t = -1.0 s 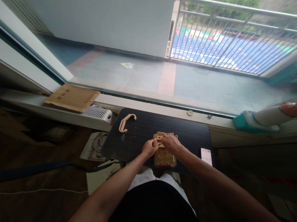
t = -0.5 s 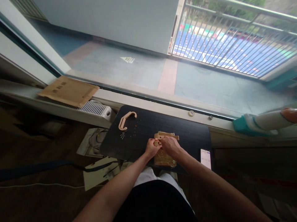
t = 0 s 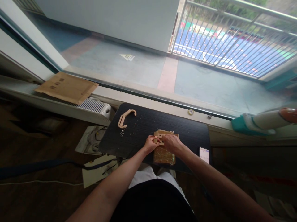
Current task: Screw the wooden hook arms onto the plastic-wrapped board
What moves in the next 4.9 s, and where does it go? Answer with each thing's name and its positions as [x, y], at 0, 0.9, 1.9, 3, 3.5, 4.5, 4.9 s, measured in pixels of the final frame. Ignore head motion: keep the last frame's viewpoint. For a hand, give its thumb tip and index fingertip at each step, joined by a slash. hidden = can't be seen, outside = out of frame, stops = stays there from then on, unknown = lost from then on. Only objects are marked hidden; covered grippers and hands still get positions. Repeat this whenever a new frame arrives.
black-handled screwdriver: [163, 139] hidden [164, 138] hidden hidden [169, 142] [169, 142]
right hand: [164, 141]/[163, 142] [165, 142]/[164, 141] [165, 140]/[164, 141] [162, 139]/[161, 141] [163, 141]/[163, 143] [170, 142]/[170, 144] [170, 143]/[171, 146]

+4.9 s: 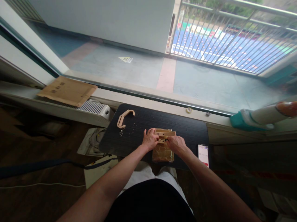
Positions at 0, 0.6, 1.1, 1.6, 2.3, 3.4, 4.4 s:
right hand: [168, 140]/[169, 144] [169, 140]/[168, 141] [165, 141]/[165, 143] [164, 142]/[165, 144] [166, 139]/[166, 141] [161, 140]/[161, 141] [160, 139]/[160, 140]

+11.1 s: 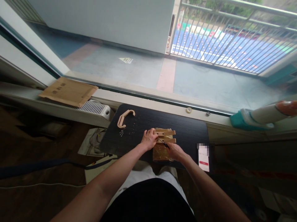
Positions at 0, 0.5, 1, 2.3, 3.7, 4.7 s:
black-handled screwdriver: [167, 146] [164, 145] [164, 148] [171, 138] [167, 140] [162, 140]
right hand: [167, 147]/[165, 146] [165, 148]/[163, 148] [166, 150]/[164, 150] [172, 140]/[171, 140] [167, 144]/[167, 146] [162, 140]/[162, 142]

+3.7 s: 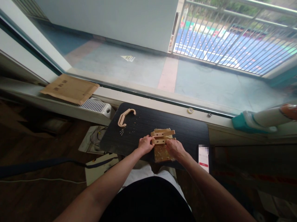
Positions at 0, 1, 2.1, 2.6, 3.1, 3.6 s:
black-handled screwdriver: [168, 141] [162, 141] [162, 139] [159, 136] stops
right hand: [167, 145]/[167, 146] [162, 141]/[163, 143] [162, 141]/[161, 143] [160, 138]/[160, 140] [163, 138]/[161, 140] [160, 140]/[160, 141]

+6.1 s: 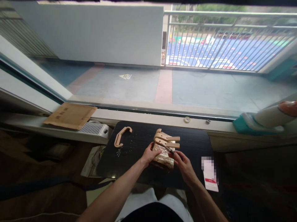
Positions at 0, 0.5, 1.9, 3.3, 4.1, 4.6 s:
plastic-wrapped board with wooden hook arms: [164, 150] [145, 130] [140, 131] [133, 127] [131, 126] [131, 126]
black-handled screwdriver: [174, 154] [166, 154] [150, 182] [139, 165] [137, 165] [148, 174]
left hand: [161, 152]/[157, 143] [143, 141]/[139, 128] [140, 149]/[130, 132] [135, 143]/[125, 129] [133, 142]/[121, 127] [131, 139]/[119, 126]
right hand: [174, 155]/[171, 154] [163, 159]/[161, 150] [153, 186]/[146, 177] [152, 181]/[138, 169] [149, 180]/[136, 168] [149, 180]/[143, 163]

